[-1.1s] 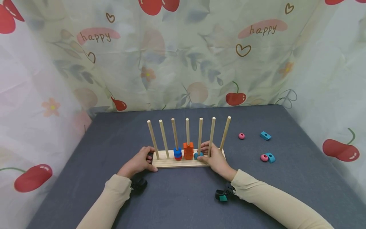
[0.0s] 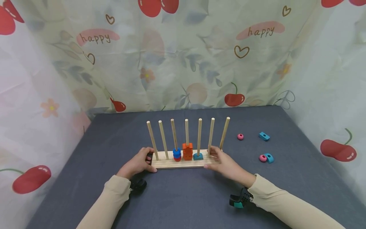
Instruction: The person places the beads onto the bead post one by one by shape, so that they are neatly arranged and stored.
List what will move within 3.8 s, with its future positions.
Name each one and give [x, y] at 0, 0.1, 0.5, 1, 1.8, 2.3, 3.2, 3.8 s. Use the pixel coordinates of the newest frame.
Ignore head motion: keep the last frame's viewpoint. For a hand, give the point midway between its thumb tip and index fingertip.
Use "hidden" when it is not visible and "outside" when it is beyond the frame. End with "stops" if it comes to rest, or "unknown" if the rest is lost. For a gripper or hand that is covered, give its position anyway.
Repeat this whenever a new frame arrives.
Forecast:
light blue semicircular bead: [269, 158] [269, 158] [269, 158] [269, 158] [268, 156] [268, 142] [236, 110] [209, 114]
right hand: [205, 153] [208, 154] [228, 151] [257, 142] [264, 155] [263, 140] [236, 111] [210, 116]

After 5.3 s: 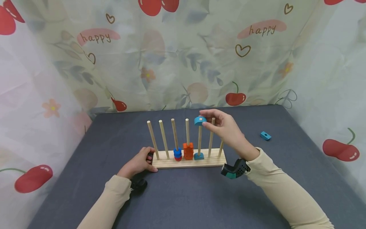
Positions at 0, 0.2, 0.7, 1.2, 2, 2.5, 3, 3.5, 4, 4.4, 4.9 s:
light blue semicircular bead: [200, 120] [200, 122] [199, 132] [199, 148] [199, 153] stops
light blue semicircular bead: [265, 135] [265, 135] [265, 135] [265, 135] [265, 135] [265, 135] [265, 135] [265, 135] [265, 135] [264, 134] [263, 128]
right hand: [201, 119] [201, 119] [201, 130] [200, 144] [200, 151] [205, 153] [229, 144] [261, 118] [264, 126] [260, 133] [257, 129]

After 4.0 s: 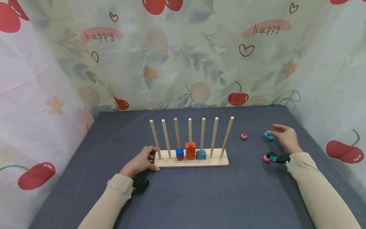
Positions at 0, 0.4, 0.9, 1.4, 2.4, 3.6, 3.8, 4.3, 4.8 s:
light blue semicircular bead: [268, 136] [267, 134] [266, 128] [257, 118] [227, 110] [204, 118] [204, 118] [203, 122] [202, 137]
right hand: [266, 127] [262, 133] [260, 129] [252, 117] [224, 109] [203, 116] [202, 117] [203, 122] [202, 136]

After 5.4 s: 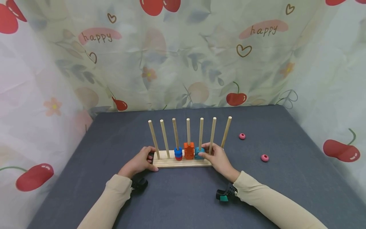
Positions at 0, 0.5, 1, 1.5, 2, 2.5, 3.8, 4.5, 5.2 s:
pink round bead: [265, 158] [265, 158] [265, 158] [265, 158] [264, 157] [259, 154] [218, 113] [213, 128] [211, 152]
right hand: [199, 149] [200, 148] [216, 159] [250, 146] [257, 154] [252, 152] [216, 113] [213, 130] [210, 151]

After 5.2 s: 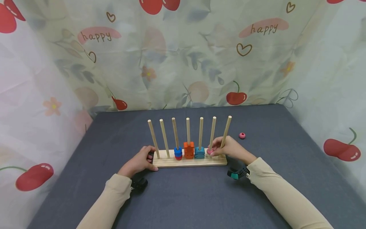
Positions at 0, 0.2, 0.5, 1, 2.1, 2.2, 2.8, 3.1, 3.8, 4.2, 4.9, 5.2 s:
pink round bead: [242, 135] [242, 135] [242, 135] [242, 135] [242, 135] [242, 135] [240, 130] [237, 117] [223, 110] [216, 113] [213, 129] [211, 140]
right hand: [210, 151] [209, 154] [209, 154] [214, 148] [238, 134] [238, 134] [236, 129] [234, 116] [223, 110] [215, 113] [213, 129] [212, 140]

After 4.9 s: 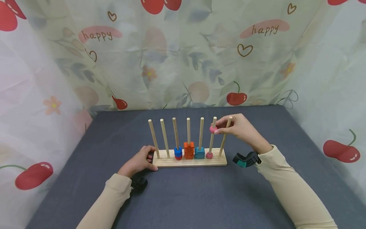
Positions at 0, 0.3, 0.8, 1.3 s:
pink round bead: [213, 129] [212, 140] [210, 151] [209, 152]
right hand: [213, 129] [212, 140] [210, 151] [209, 151]

